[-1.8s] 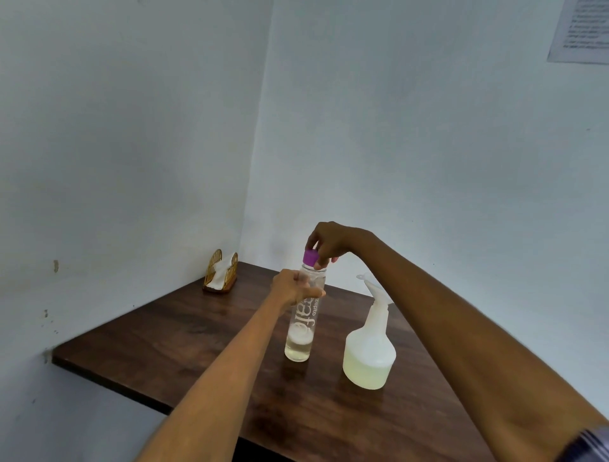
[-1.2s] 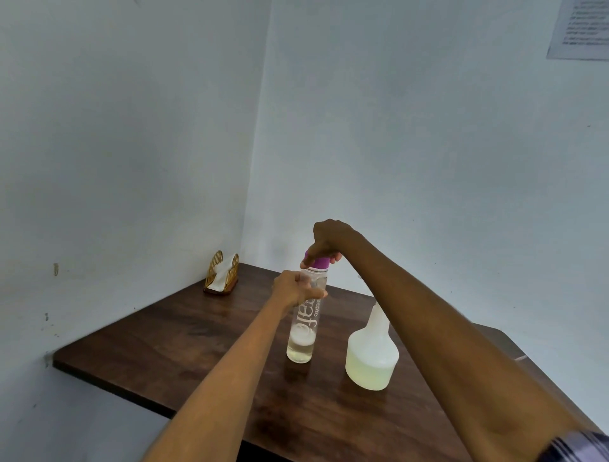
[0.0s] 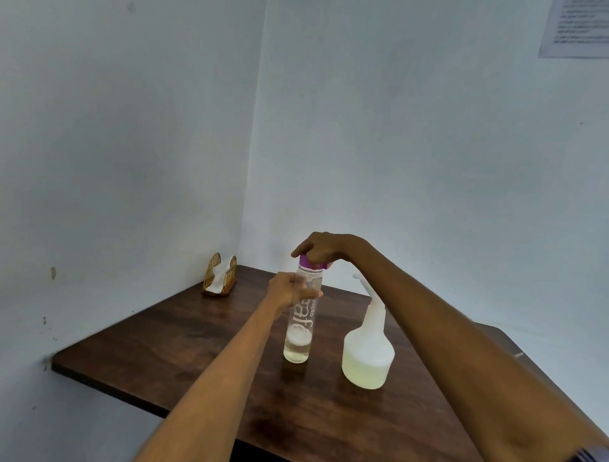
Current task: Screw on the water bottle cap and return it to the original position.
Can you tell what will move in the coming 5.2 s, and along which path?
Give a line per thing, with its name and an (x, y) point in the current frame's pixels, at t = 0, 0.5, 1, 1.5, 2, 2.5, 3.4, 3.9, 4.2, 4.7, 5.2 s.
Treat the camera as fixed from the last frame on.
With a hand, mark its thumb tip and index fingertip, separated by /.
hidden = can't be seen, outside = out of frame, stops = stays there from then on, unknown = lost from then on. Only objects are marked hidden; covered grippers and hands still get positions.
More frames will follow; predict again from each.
purple bottle cap: (310, 262) (310, 264) (310, 262) (311, 262) (311, 262) (309, 261) (307, 259) (311, 263) (305, 260) (299, 239) (305, 231)
clear water bottle: (303, 317) (303, 317) (303, 316) (303, 317) (303, 317) (303, 316) (304, 318) (303, 315) (298, 309) (292, 274) (298, 259)
left hand: (321, 292)/(306, 281) (320, 292)/(305, 282) (320, 293)/(306, 281) (319, 292)/(306, 279) (320, 292)/(305, 279) (320, 293)/(306, 282) (321, 287)/(305, 279) (303, 331)/(298, 305) (263, 328)/(257, 326) (256, 299)/(246, 296) (273, 292)/(254, 287)
right hand: (310, 260)/(294, 258) (289, 249)/(324, 262) (310, 250)/(309, 253) (313, 248)/(306, 239) (310, 244)/(312, 237) (302, 264)/(307, 260) (305, 265)/(313, 268) (286, 295)/(321, 263) (279, 322)/(303, 309) (280, 287)/(298, 279) (286, 269)/(304, 265)

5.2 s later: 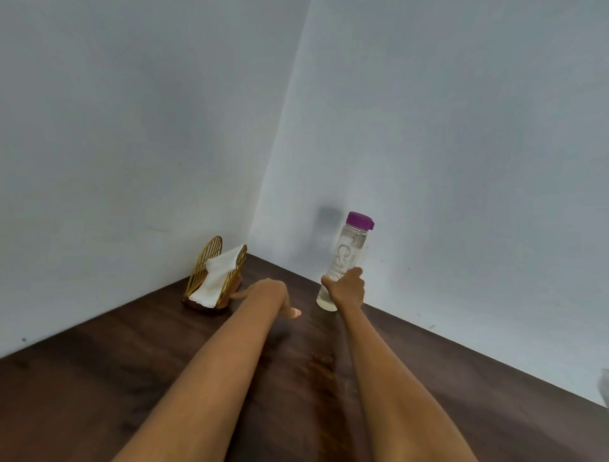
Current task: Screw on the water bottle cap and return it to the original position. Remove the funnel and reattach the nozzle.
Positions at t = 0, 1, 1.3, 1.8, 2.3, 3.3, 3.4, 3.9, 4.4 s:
white plastic funnel: (604, 386) (604, 386) (604, 386) (604, 386) (604, 386) outside outside outside outside
left hand: (299, 312)/(269, 296) (296, 310)/(267, 292) (305, 334)/(276, 318) (338, 435)/(309, 419) outside/(485, 445) outside outside outside outside
right hand: (322, 276)/(349, 274) (317, 282)/(361, 274) (320, 302)/(350, 294) (460, 365)/(459, 339) outside outside outside outside outside

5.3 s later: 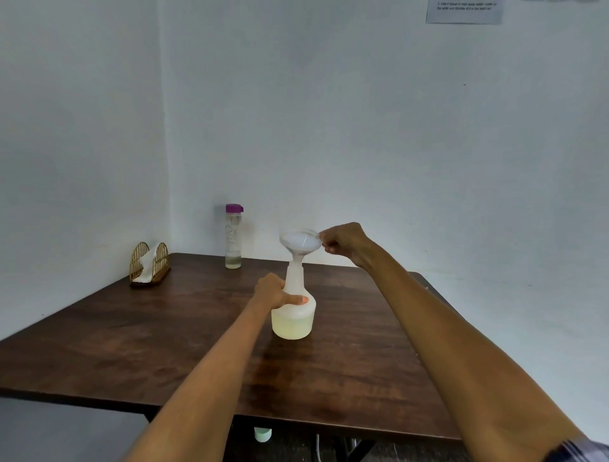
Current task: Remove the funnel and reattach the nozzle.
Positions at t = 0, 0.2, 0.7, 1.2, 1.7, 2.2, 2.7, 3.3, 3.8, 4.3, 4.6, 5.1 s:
white plastic funnel: (300, 243) (295, 235) (247, 231) (256, 262) (265, 261) (270, 263) stops
white trigger spray nozzle with tube: (432, 352) (432, 352) (432, 352) (432, 352) (432, 352) (432, 352) (432, 352) (431, 285) (424, 223) (418, 230) (413, 235) (412, 234)
left hand: (306, 295)/(285, 294) (304, 295)/(286, 300) (241, 295)/(227, 307) (188, 287)/(178, 289) (198, 277)/(186, 281) (185, 297)/(184, 306) (283, 316)/(259, 296) (304, 296)/(281, 276) (304, 285)/(288, 281) stops
right hand: (323, 243)/(322, 241) (320, 236)/(316, 232) (265, 230)/(262, 227) (241, 262)/(239, 266) (245, 263)/(243, 264) (216, 251)/(214, 243) (388, 309)/(393, 301) (418, 292)/(427, 280) (422, 218)/(417, 217) (417, 224)/(412, 226) (412, 226)/(404, 229) (412, 224)/(405, 229)

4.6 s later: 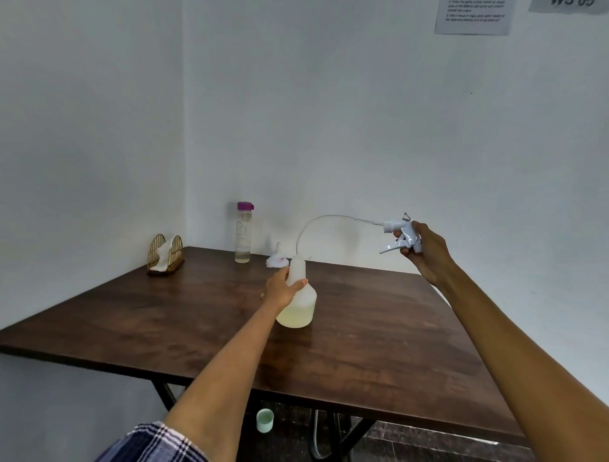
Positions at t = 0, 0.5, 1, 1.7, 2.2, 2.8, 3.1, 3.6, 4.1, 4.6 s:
white trigger spray nozzle with tube: (406, 233) (406, 232) (404, 232) (318, 231) (308, 245) (304, 248) (302, 245) (301, 244) (291, 238) (294, 239)
right hand: (408, 225)/(401, 228) (408, 224)/(401, 228) (407, 224)/(400, 228) (316, 218)/(313, 228) (297, 247)/(298, 242) (296, 256)/(303, 255) (275, 234)/(305, 257) (299, 259)/(297, 248) (313, 269)/(297, 254) (295, 259)/(296, 254)

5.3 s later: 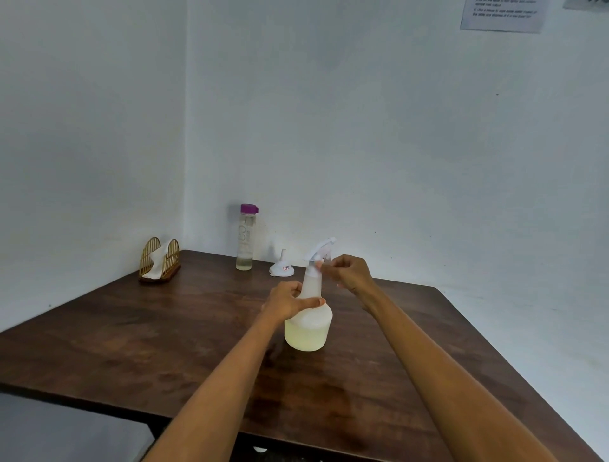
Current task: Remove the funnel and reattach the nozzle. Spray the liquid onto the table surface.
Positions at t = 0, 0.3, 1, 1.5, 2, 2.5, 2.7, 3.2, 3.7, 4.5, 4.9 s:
white trigger spray nozzle with tube: (322, 251) (320, 252) (322, 257) (319, 257) (318, 257) (316, 258) (315, 258) (314, 257) (311, 251) (253, 268) (242, 284)
translucent white spray bottle: (308, 319) (308, 319) (308, 319) (306, 320) (306, 320) (307, 320) (307, 320) (307, 318) (311, 319) (316, 326) (295, 356)
left hand: (323, 299)/(307, 293) (322, 299)/(306, 291) (322, 298)/(307, 291) (320, 297)/(308, 290) (319, 298)/(309, 291) (321, 295)/(308, 290) (319, 295)/(307, 289) (318, 293)/(307, 287) (310, 298)/(296, 291) (131, 310)/(150, 302) (113, 316)/(120, 298)
right hand: (316, 263)/(327, 266) (338, 268)/(324, 252) (321, 278)/(310, 271) (313, 276)/(309, 270) (312, 269)/(301, 264) (310, 272)/(303, 268) (309, 272)/(304, 267) (308, 273)/(304, 266) (301, 269)/(319, 265) (255, 280)/(248, 285) (233, 297)/(228, 309)

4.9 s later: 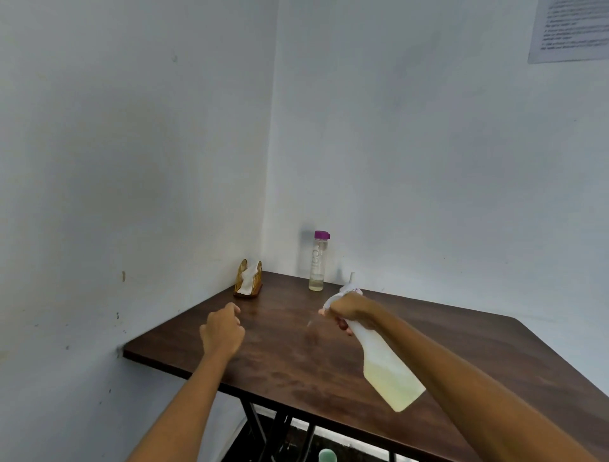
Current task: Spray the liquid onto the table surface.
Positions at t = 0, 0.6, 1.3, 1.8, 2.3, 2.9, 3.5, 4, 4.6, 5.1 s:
white trigger spray nozzle with tube: (336, 301) (344, 304) (352, 306) (362, 313) (453, 334) (466, 339) (374, 316) (385, 316) (458, 329) (486, 305)
translucent white spray bottle: (386, 368) (407, 366) (416, 378) (425, 392) (548, 426) (562, 438) (441, 398) (458, 396) (542, 424) (527, 386)
left hand: (233, 322)/(236, 308) (242, 317)/(243, 307) (258, 315)/(258, 306) (260, 319)/(262, 308) (295, 320)/(296, 310) (315, 320)/(316, 309) (279, 317)/(281, 307) (275, 321)/(276, 311) (305, 323)/(307, 312) (326, 319)/(328, 310)
right hand: (328, 312)/(326, 322) (344, 319)/(341, 323) (346, 317)/(353, 321) (354, 326)/(357, 330) (451, 345)/(445, 350) (458, 349)/(466, 361) (366, 325)/(371, 334) (381, 334)/(378, 337) (452, 343)/(453, 348) (474, 318)/(462, 315)

